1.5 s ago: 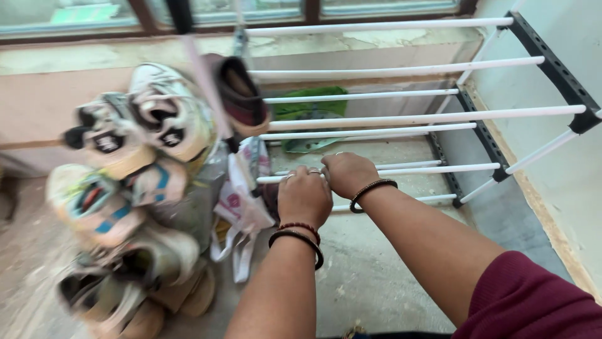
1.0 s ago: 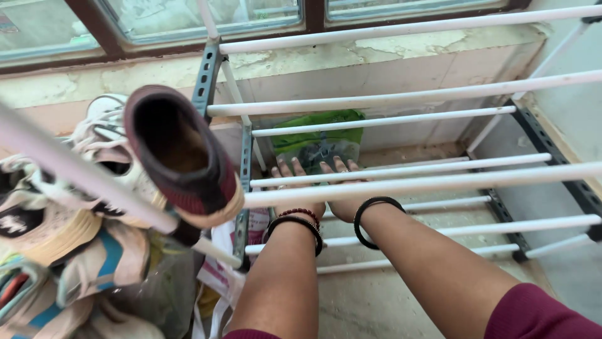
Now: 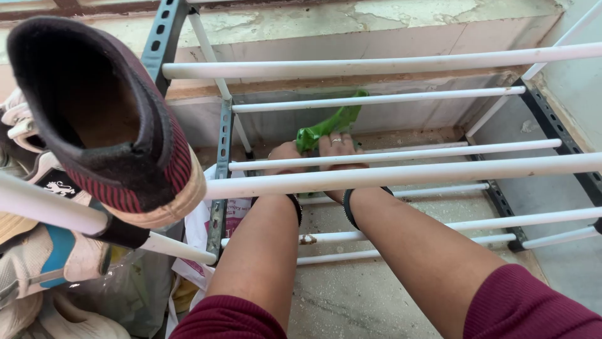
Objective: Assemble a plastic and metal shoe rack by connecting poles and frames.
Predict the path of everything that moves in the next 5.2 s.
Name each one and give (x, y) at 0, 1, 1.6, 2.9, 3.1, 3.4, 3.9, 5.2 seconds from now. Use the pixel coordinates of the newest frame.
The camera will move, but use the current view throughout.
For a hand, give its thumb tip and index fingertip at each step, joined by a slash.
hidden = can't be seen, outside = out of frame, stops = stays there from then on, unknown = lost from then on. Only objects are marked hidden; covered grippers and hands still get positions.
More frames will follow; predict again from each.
green plastic packet: (327, 127) (331, 223) (267, 270) outside outside outside (11, 220) outside
maroon slip-on shoe: (108, 122) (108, 122) (108, 122) (108, 122) (108, 122) (108, 122) (108, 122) (167, 235)
maroon slip-on shoe: (271, 280) (271, 280) (271, 280) (271, 280) (271, 280) (271, 280) (271, 280) (257, 283)
left hand: (304, 155)/(302, 145) (311, 204)/(325, 187) (201, 256)/(211, 216) unknown
right hand: (322, 165)/(324, 142) (358, 213)/(363, 183) (332, 243)/(377, 211) unknown

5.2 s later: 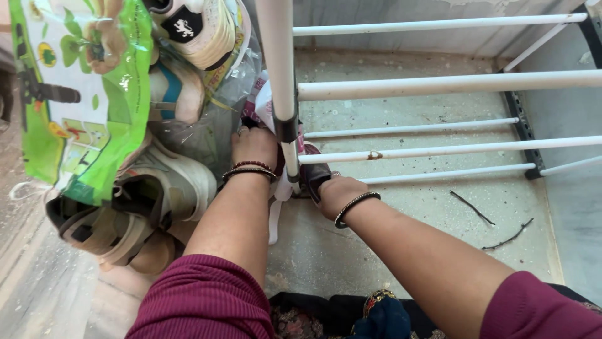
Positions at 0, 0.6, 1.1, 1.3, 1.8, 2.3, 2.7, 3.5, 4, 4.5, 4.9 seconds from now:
maroon slip-on shoe: (254, 118) (261, 172) (252, 213) (189, 193) (91, 168) (38, 158) (18, 169) (53, 191) stops
maroon slip-on shoe: (315, 174) (316, 210) (302, 221) (258, 186) (162, 152) (172, 147) (169, 158) (238, 207) stops
shoe rack with white poles and black frames: (433, 94) (433, 94) (433, 94) (433, 94) (433, 94) (433, 94) (433, 94) outside outside outside outside
left hand: (267, 140)/(263, 136) (265, 183)/(267, 182) (227, 193)/(219, 186) (151, 180)/(134, 157) (29, 164)/(47, 156) (74, 163)/(75, 143) (56, 143)/(48, 117) unknown
right hand: (328, 200)/(331, 198) (324, 222)/(325, 217) (294, 254)/(309, 255) (245, 213)/(259, 206) (81, 207)/(96, 202) (88, 224)/(99, 211) (98, 232)/(109, 215) unknown

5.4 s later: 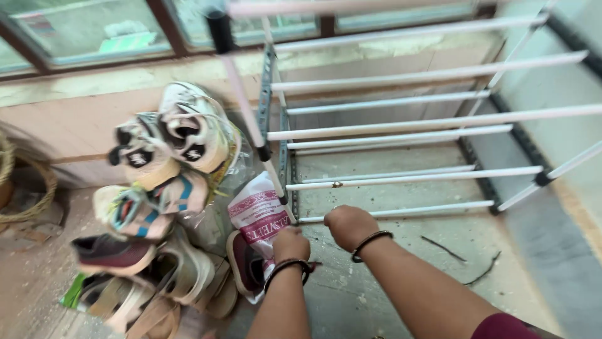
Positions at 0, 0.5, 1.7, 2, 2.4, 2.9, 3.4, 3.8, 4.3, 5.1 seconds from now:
shoe rack with white poles and black frames: (404, 118) (388, 132) (377, 160) (378, 164) (381, 165) (381, 160) (381, 162) (387, 150) stops
left hand: (297, 237)/(299, 229) (297, 226)/(289, 217) (302, 218)/(297, 221) (301, 218)/(297, 220) (316, 218)/(318, 227) (310, 217)/(306, 217) (308, 217)/(304, 219) (305, 216)/(302, 219) (303, 218)/(299, 221) (302, 218)/(297, 218)
right hand: (334, 225)/(329, 228) (325, 220)/(322, 214) (317, 212)/(312, 210) (318, 212)/(311, 212) (323, 215)/(317, 210) (321, 211)/(318, 205) (323, 208)/(317, 205) (324, 206)/(320, 204) (324, 205)/(321, 203) (328, 211)/(321, 210)

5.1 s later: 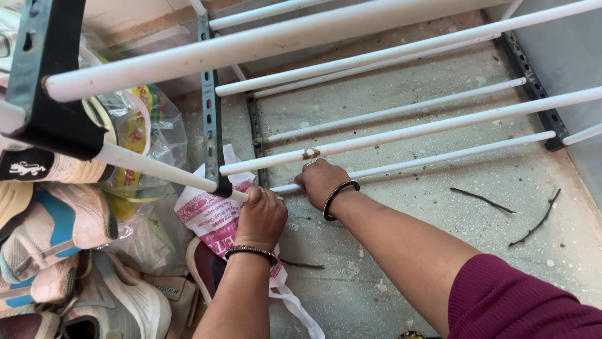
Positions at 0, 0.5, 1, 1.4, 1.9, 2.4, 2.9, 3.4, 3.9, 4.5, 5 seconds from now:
shoe rack with white poles and black frames: (386, 80) (383, 87) (380, 86) (380, 88) (378, 84) (378, 79) (372, 82) (380, 91) (374, 88) (373, 81) (368, 84)
left hand: (274, 204)/(268, 203) (291, 215)/(293, 212) (279, 205)/(268, 204) (274, 202)/(266, 206) (272, 201)/(263, 202) (273, 199)/(264, 199) (273, 189)/(259, 187) (293, 208)/(277, 219) (288, 188)/(275, 184) (281, 189)/(280, 193) (276, 185)/(270, 184)
right hand: (308, 187)/(298, 187) (309, 188)/(298, 187) (300, 199)/(295, 191) (300, 190)/(296, 189) (300, 188)/(292, 184) (287, 186)/(292, 185) (286, 191)/(290, 187) (305, 193)/(302, 184) (308, 192)/(308, 184) (300, 185)/(304, 181) (301, 187)/(306, 181)

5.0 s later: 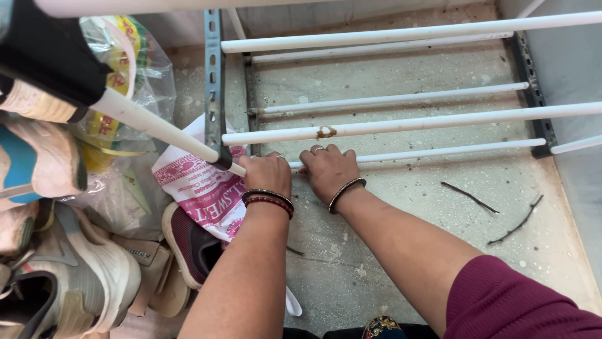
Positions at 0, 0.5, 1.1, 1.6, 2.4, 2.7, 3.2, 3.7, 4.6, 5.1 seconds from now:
left hand: (275, 164)/(268, 163) (275, 166)/(269, 167) (272, 170)/(267, 173) (272, 165)/(267, 171) (271, 165)/(267, 171) (272, 166)/(268, 173) (271, 162)/(271, 167) (272, 167)/(271, 170) (285, 165)/(277, 161) (304, 157)/(302, 157)
right hand: (302, 170)/(307, 164) (300, 165)/(307, 166) (299, 161)/(302, 164) (294, 162)/(299, 163) (292, 159)/(299, 162) (294, 164)/(301, 165) (301, 159)/(309, 163) (303, 166)/(311, 162) (304, 168)/(316, 164) (321, 153)/(316, 154)

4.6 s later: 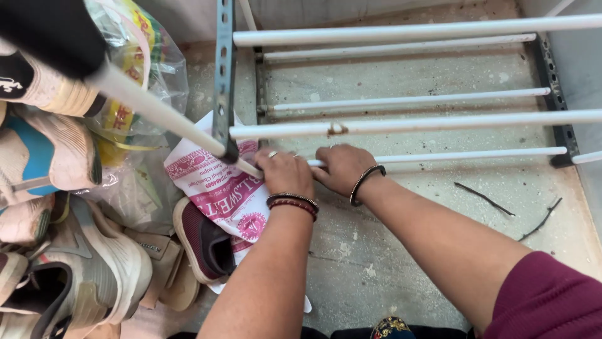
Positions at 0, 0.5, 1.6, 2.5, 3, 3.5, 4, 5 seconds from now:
shoe rack with white poles and black frames: (400, 71) (398, 60) (400, 52) (404, 52) (403, 57) (400, 59) (399, 59) (422, 33)
left hand: (294, 164)/(286, 160) (313, 157)/(312, 157) (282, 150)/(269, 127) (283, 156)/(277, 154) (284, 160)/(276, 152) (287, 163)/(278, 152) (288, 166)/(279, 159) (428, 201)/(436, 166)
right hand: (314, 168)/(325, 164) (330, 153)/(325, 154) (328, 154)/(337, 153) (323, 156)/(334, 157) (317, 164)/(331, 159) (318, 165)/(333, 169) (318, 163)/(340, 171) (512, 201)/(488, 165)

